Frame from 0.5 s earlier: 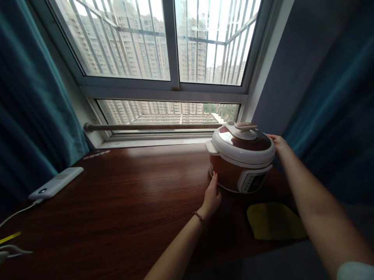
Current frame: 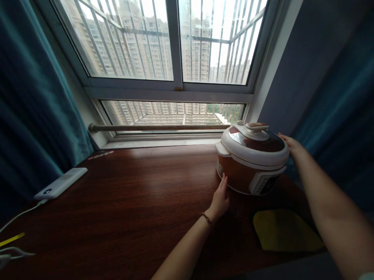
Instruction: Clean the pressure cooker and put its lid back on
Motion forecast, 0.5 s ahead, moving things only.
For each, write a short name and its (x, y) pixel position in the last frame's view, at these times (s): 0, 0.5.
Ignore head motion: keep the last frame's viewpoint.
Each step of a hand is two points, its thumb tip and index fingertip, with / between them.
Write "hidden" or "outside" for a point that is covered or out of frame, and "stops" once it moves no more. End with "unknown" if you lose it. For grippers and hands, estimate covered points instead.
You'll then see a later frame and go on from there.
left hand: (225, 198)/(229, 176) (184, 201)/(189, 186)

